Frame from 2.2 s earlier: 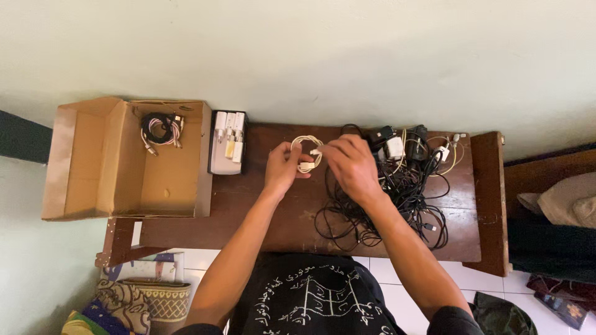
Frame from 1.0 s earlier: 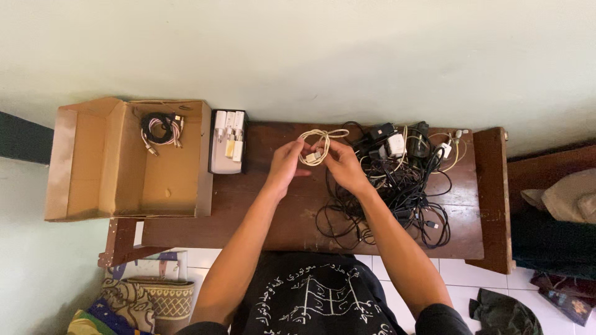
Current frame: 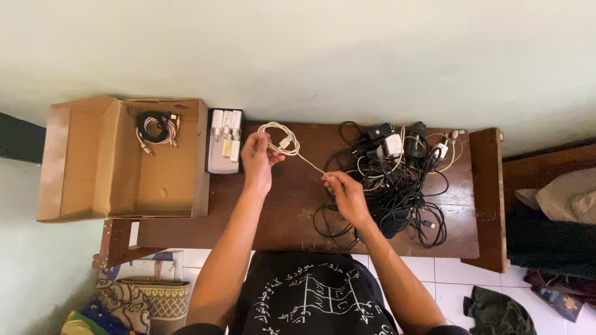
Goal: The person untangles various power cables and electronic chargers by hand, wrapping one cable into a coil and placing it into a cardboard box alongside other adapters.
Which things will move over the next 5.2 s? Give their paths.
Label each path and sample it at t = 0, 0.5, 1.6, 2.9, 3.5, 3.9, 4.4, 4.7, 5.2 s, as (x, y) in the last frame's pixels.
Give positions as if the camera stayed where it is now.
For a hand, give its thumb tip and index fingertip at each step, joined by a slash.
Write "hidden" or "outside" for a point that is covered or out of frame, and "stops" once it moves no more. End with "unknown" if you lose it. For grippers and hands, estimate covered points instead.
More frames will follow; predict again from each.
coiled cream USB cable: (279, 139) (297, 135) (310, 151) (267, 148) (147, 136) (148, 130) (154, 126) (155, 127) (148, 123)
left hand: (264, 133)/(271, 137) (289, 143)/(287, 145) (307, 154)/(305, 154) (272, 166)/(272, 159) (154, 152)/(159, 146) (153, 144)/(158, 140) (160, 141)/(159, 145) (163, 141)/(162, 148) (178, 142)/(143, 140)
right hand: (331, 178)/(325, 178) (333, 170)/(326, 167) (327, 157)/(322, 152) (279, 160)/(278, 154) (249, 171)/(247, 170) (262, 176)/(261, 177) (259, 174)/(258, 175) (259, 177)/(259, 178) (268, 182)/(268, 183)

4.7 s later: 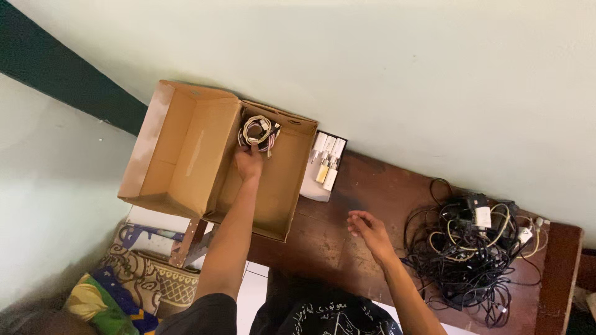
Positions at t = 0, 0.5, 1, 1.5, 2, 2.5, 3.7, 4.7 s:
tangle of black cables: (466, 261) (466, 261) (466, 261) (466, 261) (466, 261) (466, 261) (460, 283) (488, 298)
left hand: (253, 143)/(248, 148) (271, 150)/(240, 138) (265, 146)/(244, 135) (272, 148)/(242, 138) (299, 168)/(293, 162) (374, 217)/(369, 210) (438, 274)/(434, 258) (436, 280)/(435, 272)
right hand: (355, 217)/(349, 215) (360, 223)/(355, 222) (365, 226)/(359, 224) (367, 227)/(361, 223) (391, 227)/(387, 221) (454, 259)/(453, 250) (542, 299)/(536, 293) (458, 232)/(461, 226)

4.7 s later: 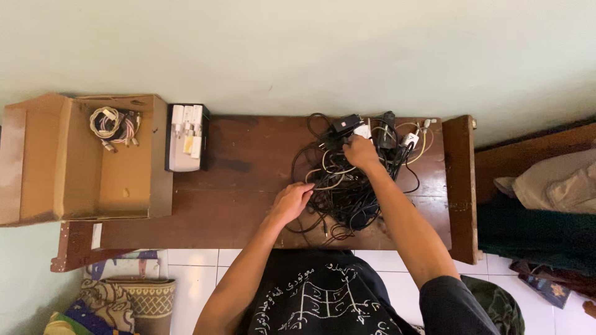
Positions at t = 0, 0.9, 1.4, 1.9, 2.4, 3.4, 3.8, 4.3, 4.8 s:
large white wall charger: (362, 132) (362, 132) (362, 132) (362, 132) (358, 130) (328, 127) (278, 151) (283, 149) (291, 146)
cream charger cable with white plugs: (339, 172) (339, 172) (339, 172) (339, 172) (339, 172) (328, 155) (335, 145) (335, 151) (344, 149)
dark grey square power adapter: (335, 141) (330, 143) (299, 156) (291, 164) stops
left hand: (311, 191)/(313, 185) (293, 182)/(298, 181) (257, 171)/(262, 173) (248, 186)/(252, 188) (249, 187)/(251, 189) (276, 172)/(272, 162) (276, 151)/(278, 146) (280, 146)/(284, 140) (285, 143)/(291, 143)
right hand: (343, 146)/(349, 140) (326, 152)/(339, 131) (295, 166)/(303, 141) (326, 140)/(328, 134) (346, 141)/(370, 135) (333, 145)/(332, 113) (291, 168)/(293, 137) (298, 166)/(299, 149) (302, 166)/(307, 152)

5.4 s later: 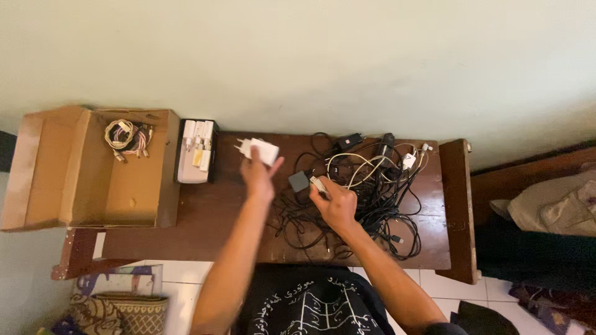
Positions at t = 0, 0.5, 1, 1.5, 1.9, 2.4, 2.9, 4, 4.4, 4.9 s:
large white wall charger: (261, 151) (194, 164) (181, 161) (189, 160) (184, 157) stops
cream charger cable with white plugs: (359, 167) (343, 166) (315, 164) (306, 160) (302, 161) (288, 170) (318, 174) (307, 158) (269, 152) (289, 92)
left hand: (256, 149)/(262, 148) (202, 165)/(194, 165) (192, 169)/(181, 169) (200, 169)/(198, 172) (192, 175)/(188, 161) (255, 186)/(257, 176) (257, 177)/(256, 177) (257, 150)/(262, 163) (166, 150)/(182, 161) (235, 155)/(245, 167)
right hand: (311, 184)/(319, 178) (303, 191)/(306, 183) (295, 190)/(300, 185) (296, 188)/(302, 183) (294, 188)/(298, 183) (264, 197)/(266, 180) (306, 182)/(307, 179) (332, 164)/(331, 159) (339, 151)/(344, 153) (384, 112)/(371, 121)

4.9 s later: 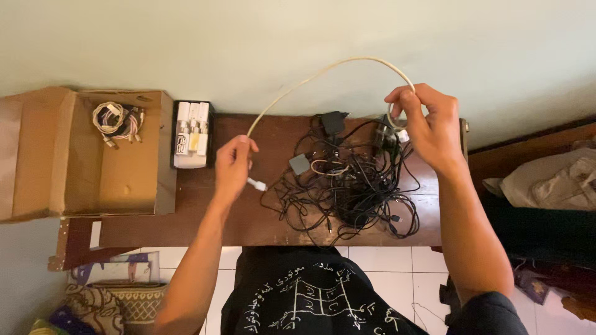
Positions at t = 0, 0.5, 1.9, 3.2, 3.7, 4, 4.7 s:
cream charger cable with white plugs: (340, 62) (287, 92) (299, 143) (300, 144) (296, 143) (289, 144) (284, 142)
left hand: (244, 138)/(255, 152) (319, 142)/(318, 122) (296, 151)/(296, 149) (295, 147)/(296, 143) (295, 143)/(296, 140) (287, 146)/(287, 142) (279, 141)/(278, 138)
right hand: (405, 91)/(390, 101) (322, 127)/(311, 118) (326, 151)/(327, 143) (356, 125)/(356, 118) (344, 135)/(346, 128) (355, 131)/(353, 125) (369, 140)/(370, 134)

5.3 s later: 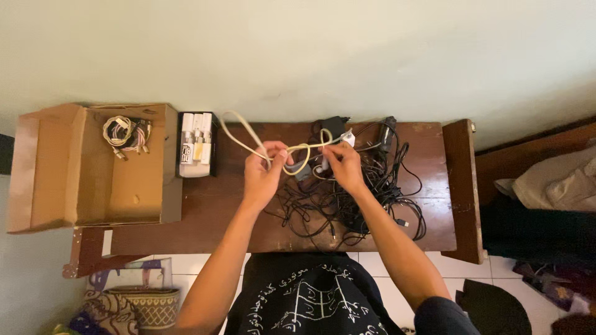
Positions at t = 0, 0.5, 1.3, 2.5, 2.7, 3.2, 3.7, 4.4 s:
cream charger cable with white plugs: (289, 153) (286, 150) (291, 149) (276, 145) (278, 147) (296, 155) (294, 151) (294, 142)
right hand: (326, 152)/(324, 147) (339, 148)/(340, 135) (314, 166)/(314, 155) (311, 155)/(314, 145) (299, 160)/(299, 148) (307, 164)/(307, 163) (313, 151)/(312, 147) (352, 135)/(347, 137)

